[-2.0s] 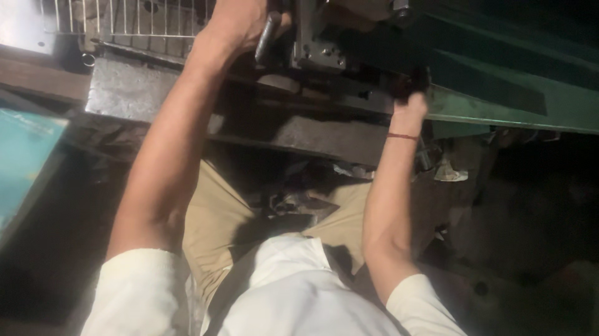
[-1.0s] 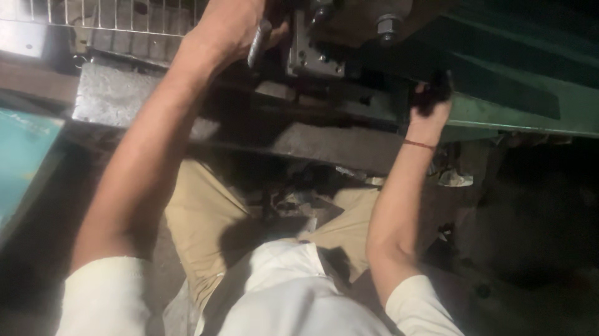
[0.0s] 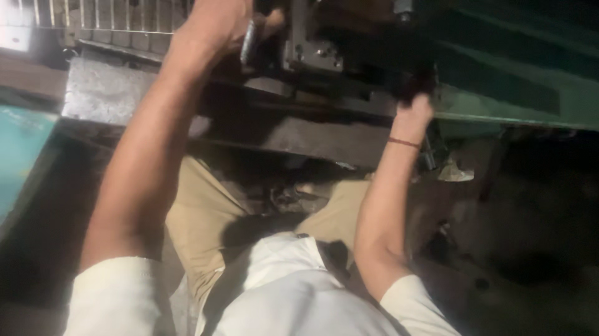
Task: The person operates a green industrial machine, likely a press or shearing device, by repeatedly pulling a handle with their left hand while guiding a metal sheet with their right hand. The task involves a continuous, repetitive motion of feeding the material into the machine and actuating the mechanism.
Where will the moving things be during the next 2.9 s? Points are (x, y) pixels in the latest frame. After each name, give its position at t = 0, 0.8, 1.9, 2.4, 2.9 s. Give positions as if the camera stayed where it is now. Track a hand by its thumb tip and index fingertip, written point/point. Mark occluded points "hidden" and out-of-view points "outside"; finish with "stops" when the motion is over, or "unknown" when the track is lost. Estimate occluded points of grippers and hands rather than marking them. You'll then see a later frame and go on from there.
right hand: (433, 72)/(424, 56) (429, 59)/(421, 46) (452, 71)/(448, 58) (447, 68)/(442, 49) (436, 60)/(422, 46)

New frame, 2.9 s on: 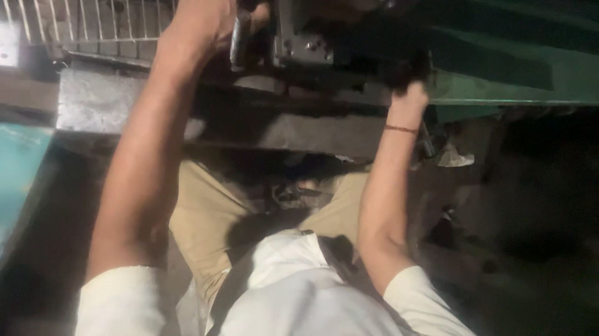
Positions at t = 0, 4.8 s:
right hand: (428, 52)/(413, 40) (425, 59)/(419, 52)

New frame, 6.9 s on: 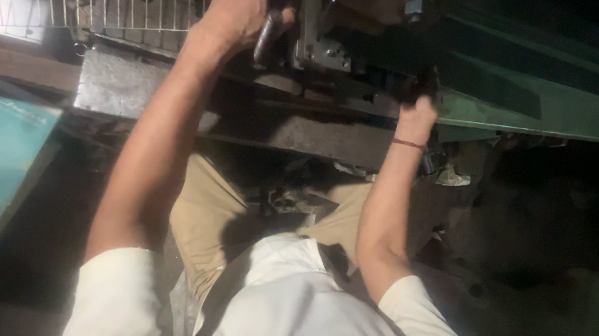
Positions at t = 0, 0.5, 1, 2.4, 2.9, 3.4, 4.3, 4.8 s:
right hand: (434, 73)/(426, 59) (427, 70)/(424, 61) (425, 72)/(419, 66) (457, 77)/(451, 63) (434, 83)/(431, 69) (442, 70)/(434, 57) (437, 75)/(431, 66) (451, 80)/(447, 63)

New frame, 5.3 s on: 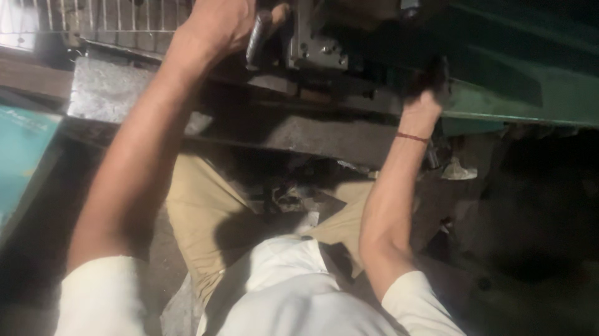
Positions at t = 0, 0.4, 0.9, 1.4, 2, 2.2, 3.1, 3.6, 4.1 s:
right hand: (445, 64)/(437, 49) (436, 64)/(429, 56) (431, 59)/(426, 47) (436, 65)/(424, 51) (451, 71)/(445, 58) (453, 66)/(447, 55) (438, 74)/(432, 61) (432, 58)/(423, 44) (435, 66)/(434, 50)

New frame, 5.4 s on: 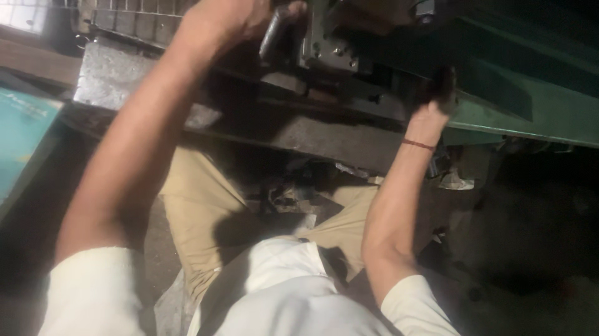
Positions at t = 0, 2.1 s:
dark metal sheet strip: (446, 77) (434, 79)
left hand: (287, 10)/(270, 5) (282, 18)/outside
right hand: (451, 70)/(446, 54) (444, 73)/(439, 64)

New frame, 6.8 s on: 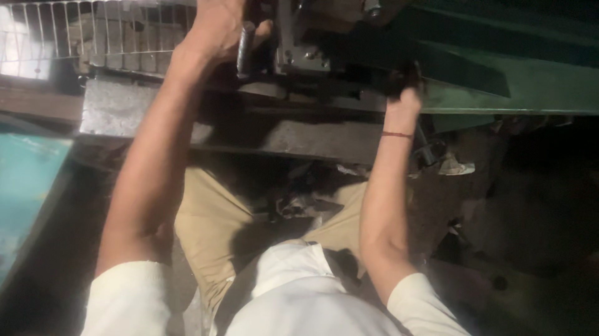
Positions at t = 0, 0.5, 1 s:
right hand: (416, 63)/(408, 53) (425, 71)/(418, 59) (440, 66)/(431, 52)

